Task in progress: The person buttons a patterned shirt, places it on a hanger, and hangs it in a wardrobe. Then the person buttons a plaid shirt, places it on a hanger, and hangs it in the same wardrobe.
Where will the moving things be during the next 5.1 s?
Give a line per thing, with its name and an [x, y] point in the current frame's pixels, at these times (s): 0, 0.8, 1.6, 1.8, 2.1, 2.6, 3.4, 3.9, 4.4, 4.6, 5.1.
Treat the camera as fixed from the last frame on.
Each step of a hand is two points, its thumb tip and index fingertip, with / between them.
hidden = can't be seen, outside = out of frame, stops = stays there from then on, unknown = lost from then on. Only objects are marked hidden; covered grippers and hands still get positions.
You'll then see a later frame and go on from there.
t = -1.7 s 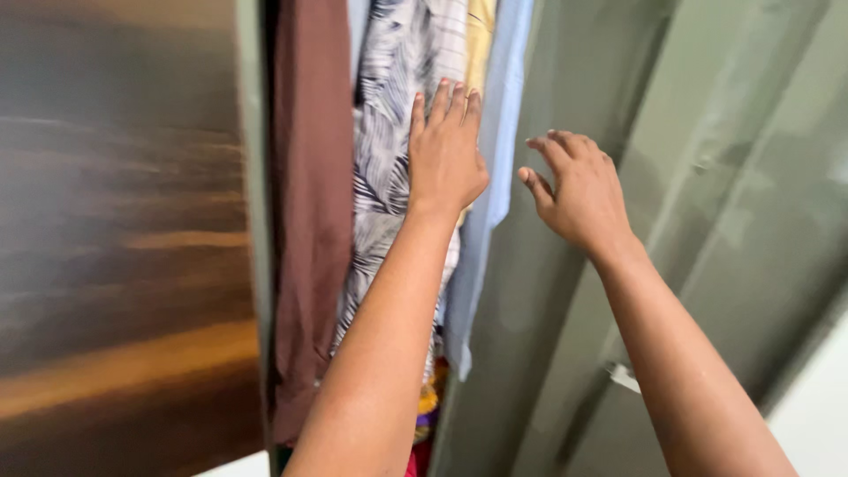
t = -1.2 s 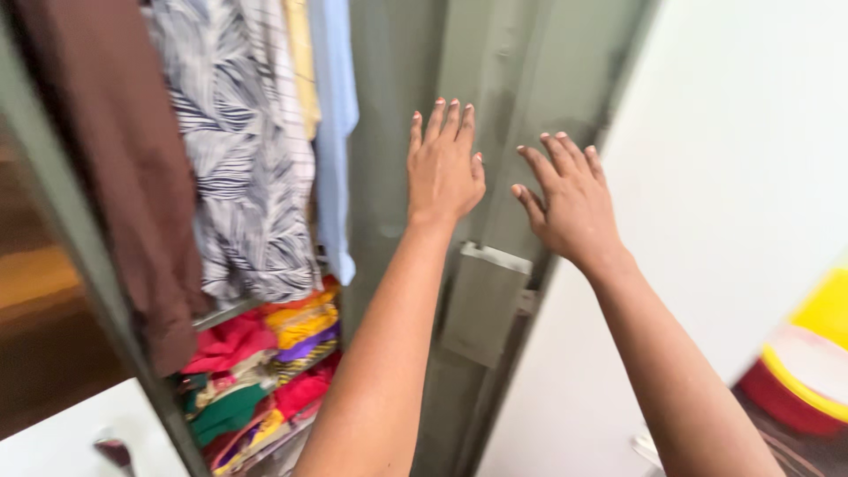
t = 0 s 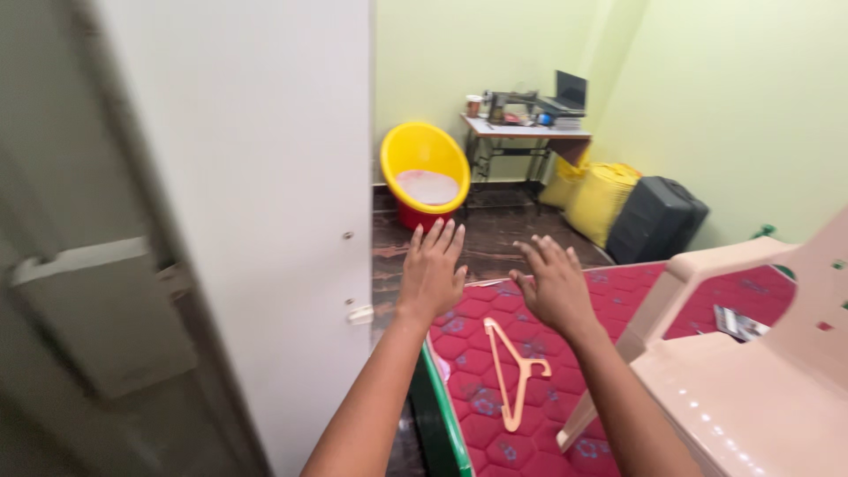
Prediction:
peach plastic hanger: [522, 368] [522, 368] [518, 347] [520, 357] [515, 332] [805, 275] [777, 406] stops
left hand: [465, 269]/[460, 224] [493, 347]/[495, 315] [476, 373]/[478, 344] [475, 371]/[478, 343] [492, 346]/[493, 316] [591, 335]/[595, 298] outside outside outside outside outside
right hand: [514, 274]/[523, 243] [519, 368]/[530, 353] [495, 413]/[507, 396] [499, 410]/[509, 399] [543, 339]/[541, 345] outside outside outside outside outside outside

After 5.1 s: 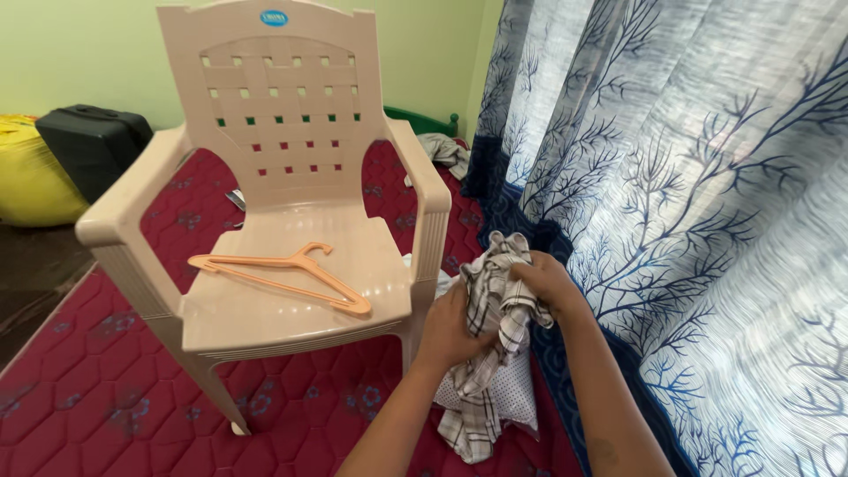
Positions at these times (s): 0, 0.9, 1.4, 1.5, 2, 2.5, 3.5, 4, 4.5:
white plaid shirt: [493, 325] [342, 337] [283, 306] [273, 322] [302, 397] [273, 393] [274, 422] [262, 400] [261, 362]
left hand: [496, 326]/[465, 276] [342, 236]/[330, 210] [207, 177]/[184, 147] [188, 197]/[164, 168] [317, 327]/[276, 235] [292, 273]/[276, 264] [290, 317]/[299, 271] [246, 274]/[244, 250] [169, 205]/[162, 183]
right hand: [512, 271]/[508, 267] [399, 289]/[434, 234] [396, 358]/[393, 354] [414, 319]/[404, 319] [332, 260]/[316, 246] [350, 334]/[388, 292] [324, 267]/[323, 252] [345, 214]/[322, 185] [304, 257]/[299, 230]

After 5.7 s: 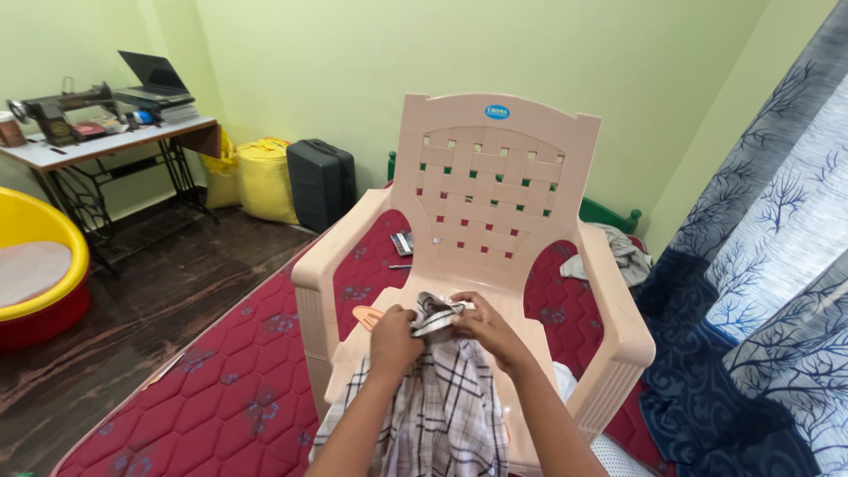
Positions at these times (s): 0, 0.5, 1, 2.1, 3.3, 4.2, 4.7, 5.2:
peach plastic hanger: [370, 317] [445, 346] [488, 324] [476, 300] [488, 294] [527, 224] [498, 279] [501, 285]
white plaid shirt: [435, 404] [413, 393] [407, 384] [432, 367] [446, 352] [450, 314] [453, 352] [445, 361]
left hand: [417, 336]/[415, 317] [382, 351]/[375, 337] [381, 346]/[378, 333] [438, 305]/[428, 296] [444, 298]/[452, 256] [442, 238]/[447, 222] [455, 309]/[437, 311] [415, 296]/[410, 291]
right hand: [460, 320]/[458, 305] [459, 371]/[462, 353] [474, 331]/[482, 342] [503, 309]/[450, 321] [477, 318]/[485, 301] [509, 269]/[538, 253] [512, 314]/[520, 292] [505, 322]/[526, 293]

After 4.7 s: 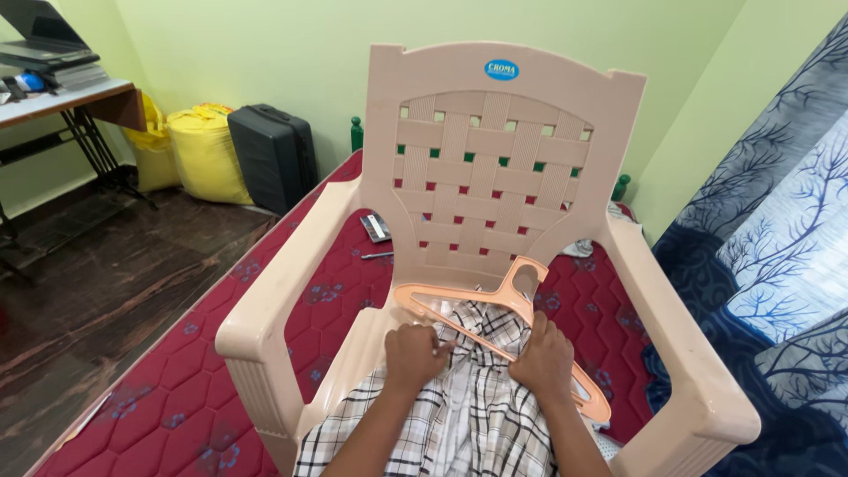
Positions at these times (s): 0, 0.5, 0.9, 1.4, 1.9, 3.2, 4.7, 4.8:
peach plastic hanger: [506, 299] [510, 308] [533, 307] [510, 316] [487, 305] [443, 303] [450, 326] [449, 323]
white plaid shirt: [457, 404] [446, 410] [446, 408] [444, 403] [443, 398] [426, 409] [445, 414] [444, 416]
left hand: [456, 347]/[432, 350] [402, 321]/[394, 314] [388, 326]/[386, 318] [415, 284]/[403, 280] [441, 280]/[436, 270] [433, 342]/[430, 335] [441, 371]/[437, 371] [440, 370]/[435, 369]
right hand: [527, 348]/[537, 319] [520, 359]/[545, 322] [525, 359]/[567, 326] [529, 371]/[544, 324] [517, 369]/[522, 314] [437, 393]/[457, 388] [503, 366]/[527, 365] [490, 432]/[510, 418]

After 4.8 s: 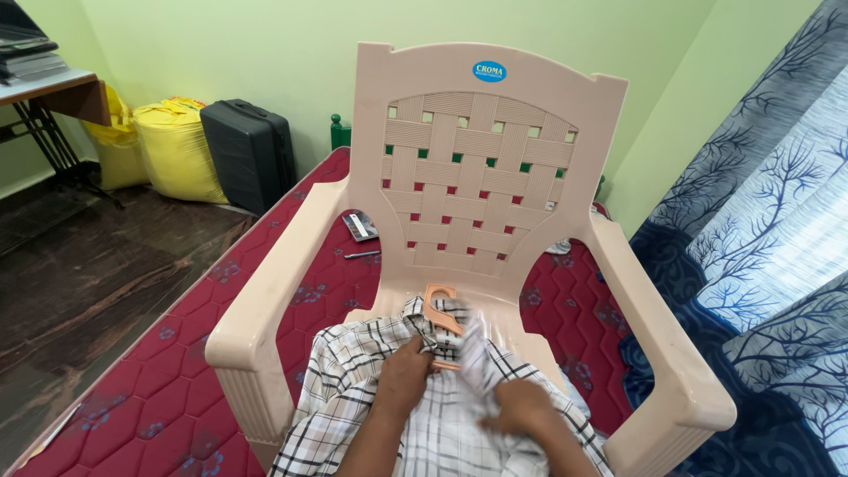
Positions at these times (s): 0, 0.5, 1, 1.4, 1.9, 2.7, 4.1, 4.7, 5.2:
peach plastic hanger: [441, 319] [433, 314] [435, 314] [433, 312] [443, 300] [430, 322] [439, 327] stops
left hand: [433, 367]/[428, 367] [423, 368]/[425, 366] [433, 362]/[425, 360] [434, 359]/[426, 355] [420, 399]/[411, 382] [410, 334]/[406, 323] [423, 339]/[406, 313] [423, 301]/[426, 295] [439, 293]/[446, 300]
right hand: [484, 428]/[503, 413] [440, 404]/[453, 366] [535, 354]/[536, 351] [474, 359]/[490, 321] [515, 347]/[515, 322] [502, 357]/[504, 325] [497, 333]/[502, 347] [500, 336]/[503, 342] [503, 336]/[505, 340]

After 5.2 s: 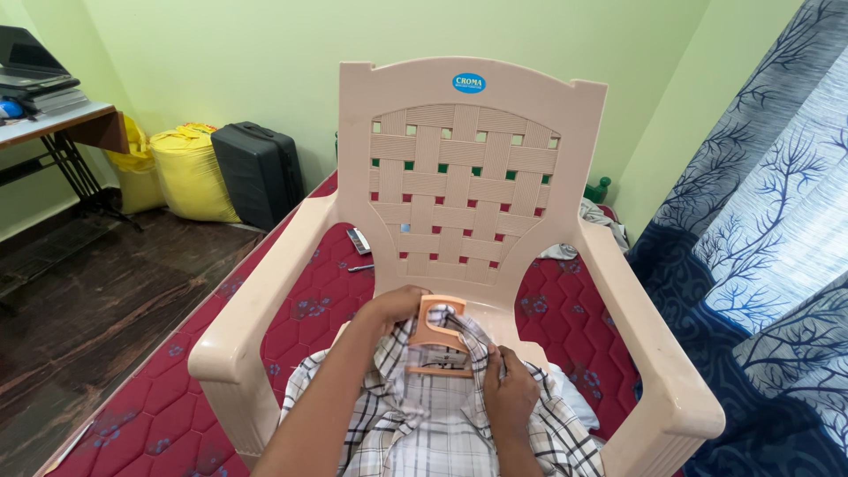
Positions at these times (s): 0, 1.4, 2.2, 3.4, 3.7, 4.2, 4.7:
white plaid shirt: [437, 417] [436, 419] [433, 431] [437, 442] stops
left hand: [432, 305]/[440, 311] [427, 294]/[429, 294] [422, 374]/[399, 368] [433, 394]/[427, 397] [435, 394]/[428, 396] [430, 384]/[426, 387] [428, 384]/[427, 392]
right hand: [494, 347]/[497, 351] [492, 347]/[496, 350] [469, 388]/[488, 390] [469, 384]/[486, 402] [459, 381]/[468, 380] [444, 393]/[448, 392] [440, 396]/[443, 387]

